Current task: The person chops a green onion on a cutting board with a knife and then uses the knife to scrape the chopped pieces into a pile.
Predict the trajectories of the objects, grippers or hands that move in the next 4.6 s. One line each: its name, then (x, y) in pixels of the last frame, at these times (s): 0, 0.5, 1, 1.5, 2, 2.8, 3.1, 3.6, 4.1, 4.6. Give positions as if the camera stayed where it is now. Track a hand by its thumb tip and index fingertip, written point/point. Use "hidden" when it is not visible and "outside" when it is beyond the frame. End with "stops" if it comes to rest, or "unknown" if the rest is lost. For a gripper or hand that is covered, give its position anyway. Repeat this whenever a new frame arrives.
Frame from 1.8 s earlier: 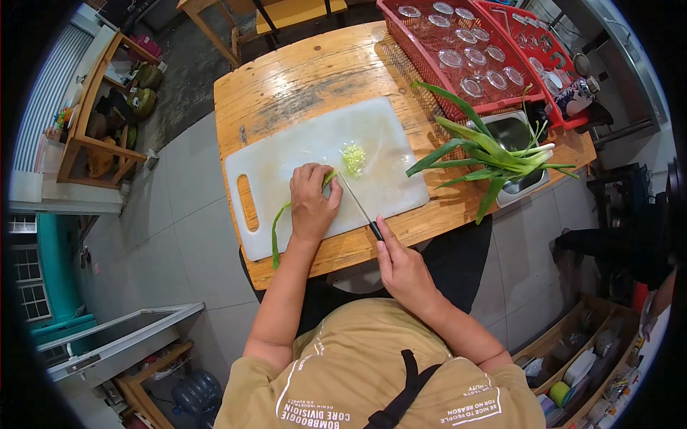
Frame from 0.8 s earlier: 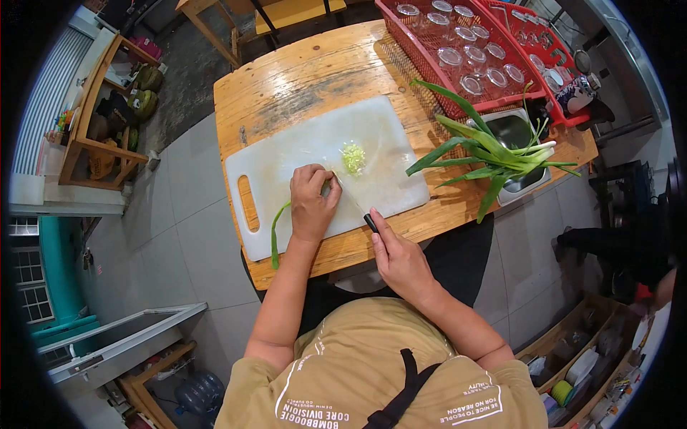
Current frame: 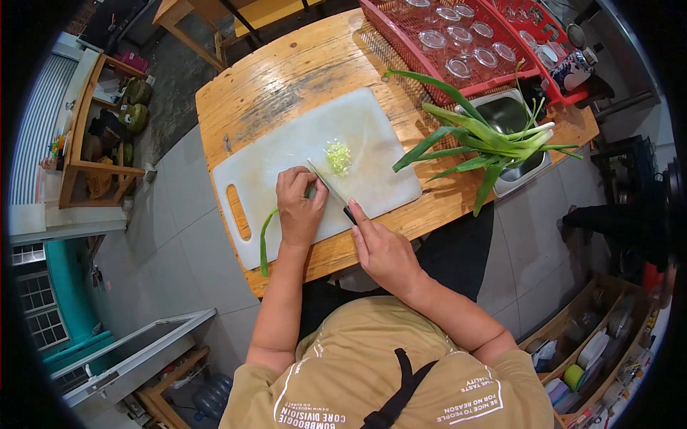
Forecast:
right hand: (353, 231)/(352, 196) (354, 228)/(352, 194) (354, 232)/(354, 197) (365, 237)/(364, 204) (360, 236)/(358, 201) (357, 235)/(355, 201) (352, 231)/(351, 196) (358, 236)/(356, 204) (357, 228)/(355, 196) (365, 226)/(363, 194)

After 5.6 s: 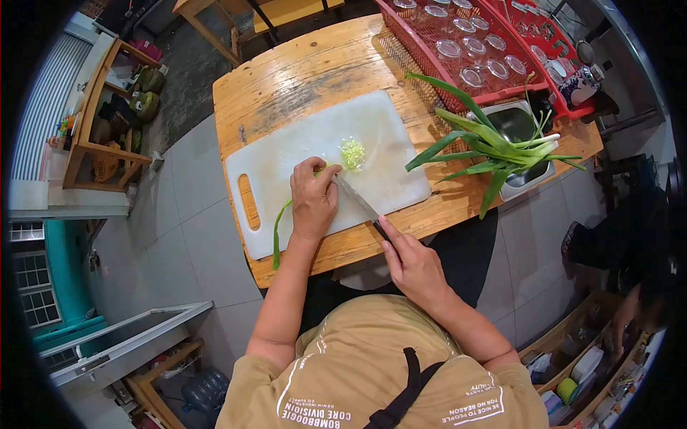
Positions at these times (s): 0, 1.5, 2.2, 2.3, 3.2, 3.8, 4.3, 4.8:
black-handled kitchen knife: (363, 206) (371, 202) (364, 195) (364, 195) (359, 193) (357, 199) stops
right hand: (384, 244)/(381, 212) (390, 239)/(392, 211) (380, 226)/(380, 198) (380, 226)/(380, 198) (375, 225)/(375, 198) (373, 233)/(375, 202) stops

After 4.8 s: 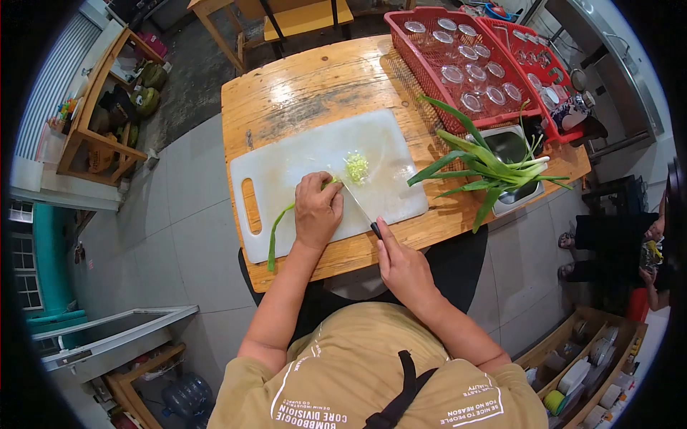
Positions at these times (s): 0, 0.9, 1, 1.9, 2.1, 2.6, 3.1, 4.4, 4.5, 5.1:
black-handled kitchen knife: (362, 210) (359, 198) (359, 199) (351, 193) (361, 207) (360, 205) (367, 205) (364, 198) stops
right hand: (378, 244)/(380, 214) (376, 230)/(376, 203) (375, 232)/(376, 205) (366, 221)/(367, 195) (380, 238)/(381, 211) (377, 236)/(376, 211) (384, 238)/(385, 212) (378, 225)/(379, 202) stops

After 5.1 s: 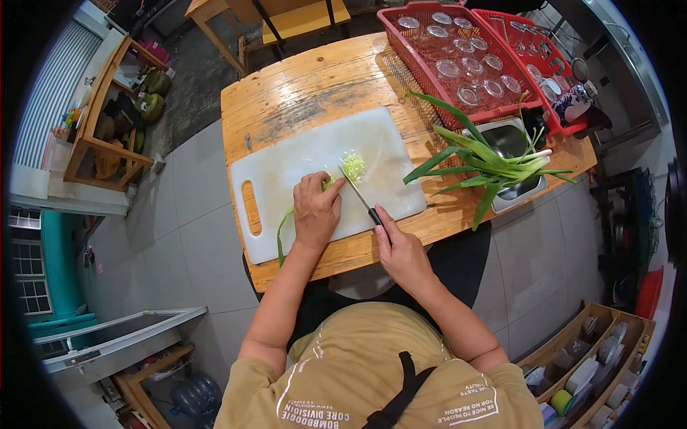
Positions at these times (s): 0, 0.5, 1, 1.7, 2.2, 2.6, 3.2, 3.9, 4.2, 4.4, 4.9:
left hand: (334, 192)/(342, 176) (333, 190)/(341, 177) (334, 191)/(340, 177) (334, 191)/(340, 177) (335, 192)/(339, 179) (334, 192)/(340, 178) (332, 186)/(329, 179) stops
right hand: (376, 227)/(377, 204) (380, 230)/(380, 205) (382, 236)/(383, 210) (376, 224)/(375, 200) (385, 234)/(384, 207) (386, 236)/(386, 210) (382, 238)/(381, 210) (374, 239)/(373, 210) (372, 237)/(369, 207) (368, 232)/(366, 203) (366, 230)/(365, 202)

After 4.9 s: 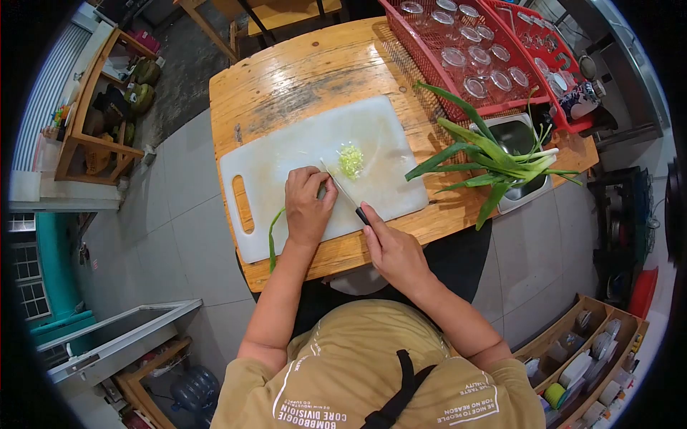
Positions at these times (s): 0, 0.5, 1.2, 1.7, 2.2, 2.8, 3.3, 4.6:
black-handled kitchen knife: (348, 196) (347, 196) (360, 208) (354, 207) (348, 200) (342, 193) (342, 192) (348, 201)
right hand: (365, 229)/(364, 200) (364, 232)/(364, 202) (374, 241)/(376, 211) (370, 239)/(370, 209) (365, 233)/(364, 203) (360, 229)/(362, 198) (360, 227)/(361, 196) (363, 237)/(365, 206)

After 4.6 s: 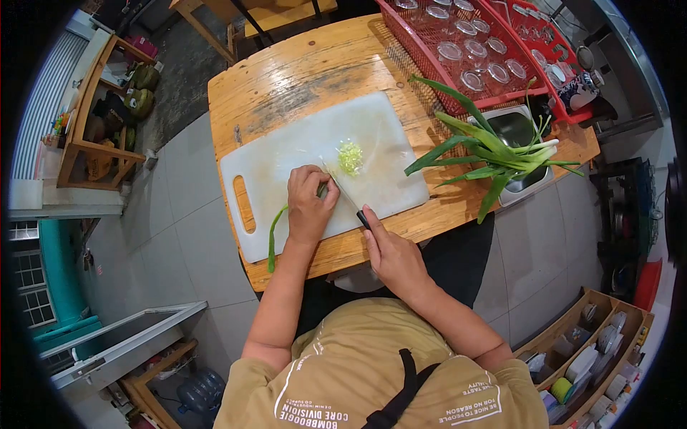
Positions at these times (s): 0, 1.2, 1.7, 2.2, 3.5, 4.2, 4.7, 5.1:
black-handled kitchen knife: (348, 197) (354, 195) (359, 215) (361, 217) (355, 211) (364, 211) stops
single green onion stalk: (286, 208) (285, 220) stops
left hand: (330, 179)/(325, 176) (331, 191)/(327, 187) (336, 192)/(333, 188) (335, 193)/(331, 188) (335, 193)/(332, 189) (336, 193)/(333, 188) (335, 193)/(332, 181) (337, 198)/(344, 186)
right hand: (364, 233)/(365, 202) (374, 227)/(374, 197) (378, 248)/(378, 216) (378, 250)/(378, 218) (375, 247)/(376, 216) (383, 243)/(383, 216) (381, 241)/(380, 213) (381, 243)/(377, 215)

